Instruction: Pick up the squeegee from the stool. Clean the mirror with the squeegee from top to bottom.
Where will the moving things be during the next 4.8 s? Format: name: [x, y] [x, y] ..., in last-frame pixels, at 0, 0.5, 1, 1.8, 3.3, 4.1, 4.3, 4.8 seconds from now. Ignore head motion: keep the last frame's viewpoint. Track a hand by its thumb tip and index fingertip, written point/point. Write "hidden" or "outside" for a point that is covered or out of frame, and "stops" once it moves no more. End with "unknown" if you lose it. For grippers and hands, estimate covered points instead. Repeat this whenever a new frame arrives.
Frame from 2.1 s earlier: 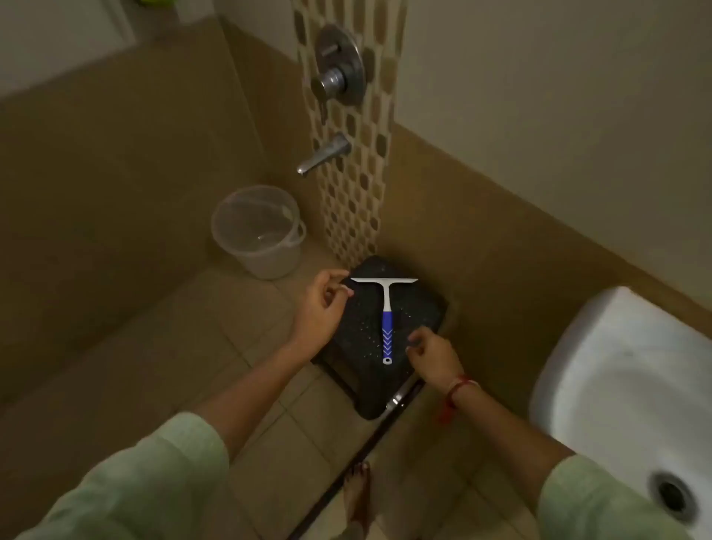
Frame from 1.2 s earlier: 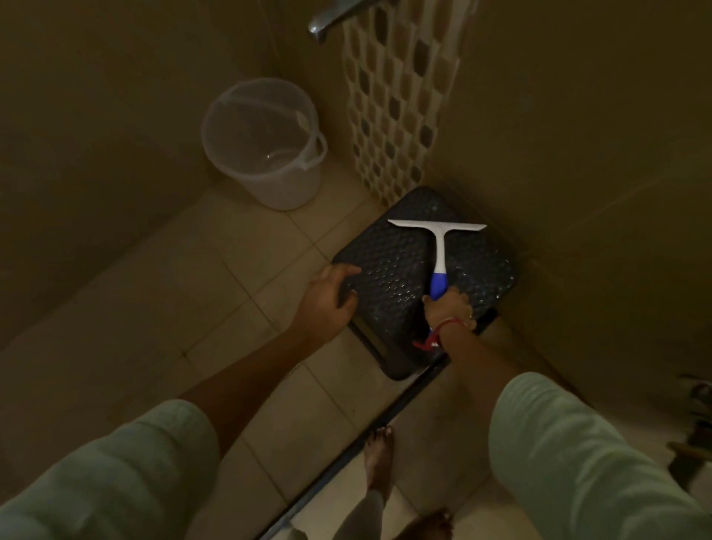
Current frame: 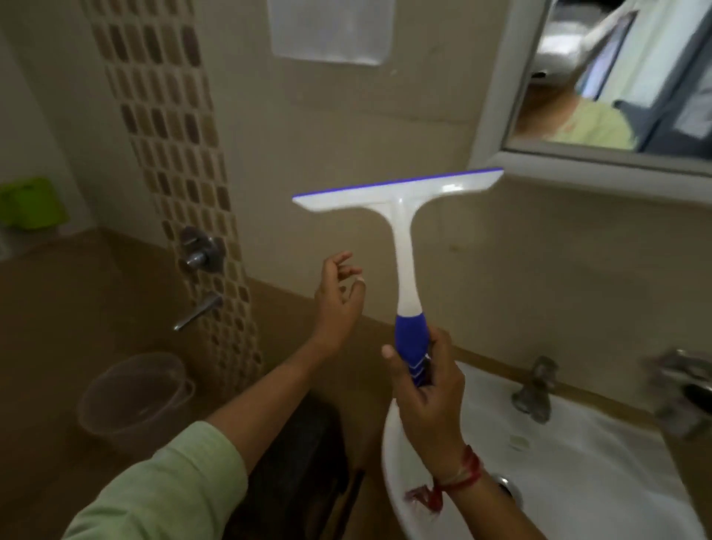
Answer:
white squeegee with blue handle: [407, 278] outside outside hidden outside outside outside outside
left hand: [360, 280]/[353, 257] [493, 46]/[494, 62] outside outside outside outside outside outside
right hand: [386, 349]/[398, 329] [693, 125]/outside outside outside outside outside outside outside

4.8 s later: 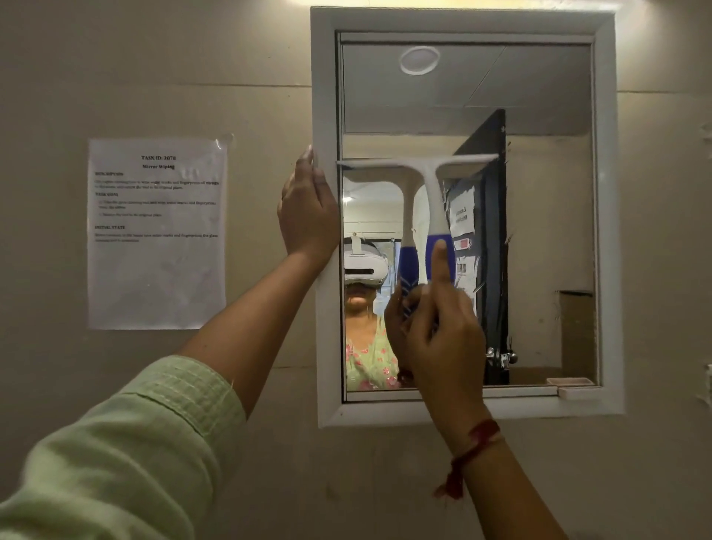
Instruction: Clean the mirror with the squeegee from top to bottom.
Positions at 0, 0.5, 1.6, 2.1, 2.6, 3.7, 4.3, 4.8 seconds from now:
white squeegee with blue handle: [437, 213] [439, 221] [435, 281] [434, 313] [433, 330] [439, 327] [437, 369] [438, 396]
left hand: [316, 168]/[309, 149] [315, 168]/[311, 157] [314, 169]/[311, 158] [315, 170]/[309, 159] [315, 169]/[311, 161] [315, 169]/[316, 172] stops
right hand: [413, 292]/[449, 243] [420, 297]/[454, 249] [416, 366]/[444, 316] [413, 403]/[437, 351] [409, 417]/[435, 366] [422, 415]/[447, 366] [414, 461]/[440, 409] [414, 488]/[439, 435]

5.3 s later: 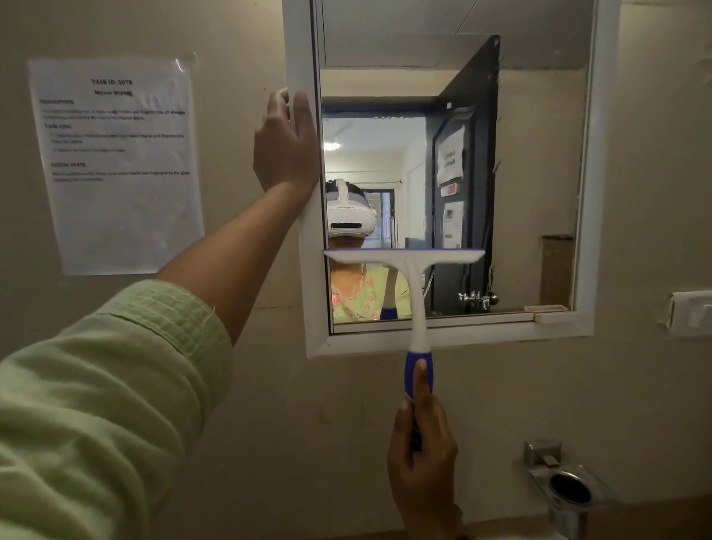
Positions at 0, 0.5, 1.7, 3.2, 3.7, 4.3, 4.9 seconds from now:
white squeegee with blue handle: [418, 323] [424, 306] [419, 353] [422, 358] [423, 357] [420, 363] [504, 262]
right hand: [391, 405]/[419, 357] [406, 392]/[426, 342] [396, 432]/[418, 388] [409, 438]/[427, 393] [408, 441]/[424, 396] [405, 440]/[426, 399] [468, 360]/[514, 316]

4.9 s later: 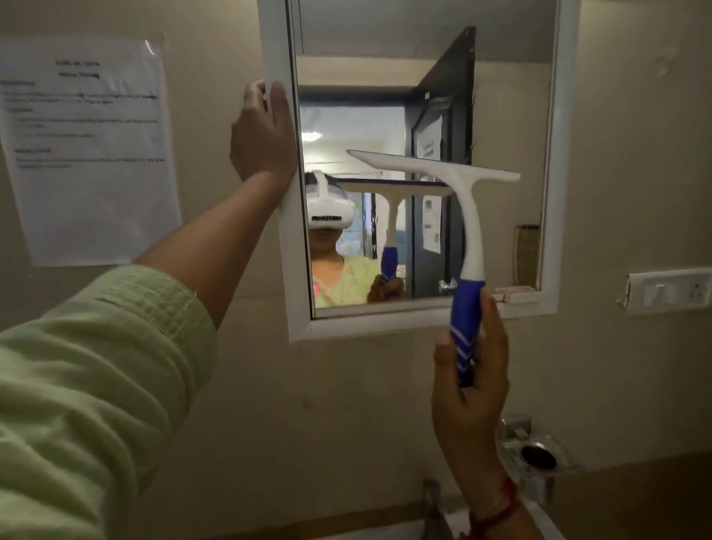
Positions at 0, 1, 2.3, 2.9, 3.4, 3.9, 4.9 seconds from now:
white squeegee with blue handle: [473, 245] outside [488, 101] [482, 115] [484, 131] [484, 177] [488, 247]
right hand: [441, 337]/[481, 294] [478, 35]/outside [477, 180]/[504, 131] [472, 192]/[498, 145] [474, 209]/[496, 163] [473, 254]/[496, 212] [475, 324]/[497, 283]

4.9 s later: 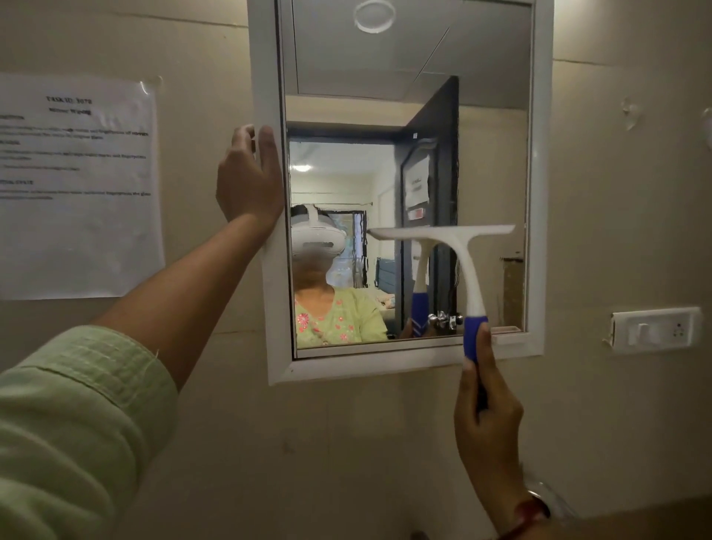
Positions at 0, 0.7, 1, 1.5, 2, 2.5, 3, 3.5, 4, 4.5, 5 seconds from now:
white squeegee with blue handle: [473, 288] [468, 326] [462, 361] [465, 381] [465, 391] [466, 387] [470, 372] [485, 304] [504, 48] [500, 38] [500, 99]
right hand: [461, 368]/[482, 325] [461, 406]/[476, 360] [456, 438]/[465, 393] [455, 462]/[465, 413] [454, 474]/[464, 425] [459, 473]/[472, 425] [463, 456]/[479, 409] [479, 391]/[498, 344] [495, 128]/[520, 87] [497, 107]/[522, 68] [492, 172]/[515, 132]

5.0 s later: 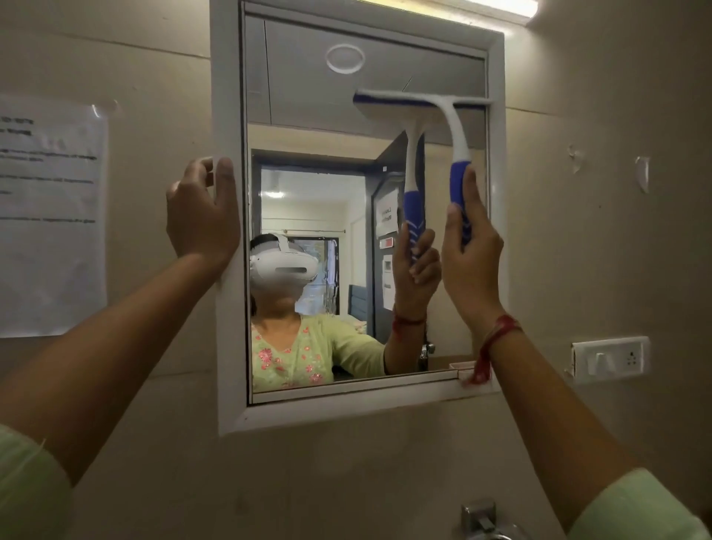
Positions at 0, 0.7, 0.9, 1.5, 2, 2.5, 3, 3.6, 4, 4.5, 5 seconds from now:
white squeegee with blue handle: [458, 141] [460, 192] [459, 216] [458, 272] [459, 297] [462, 302] [457, 329] [462, 386] [465, 379] [467, 419] [467, 430]
right hand: [453, 209]/[473, 173] [450, 263]/[477, 224] [450, 289]/[474, 249] [446, 346]/[470, 305] [448, 374]/[471, 333] [454, 379]/[474, 336] [448, 413]/[471, 367] [455, 472]/[471, 422] [459, 468]/[477, 419] [464, 512]/[479, 456] [463, 532]/[481, 472]

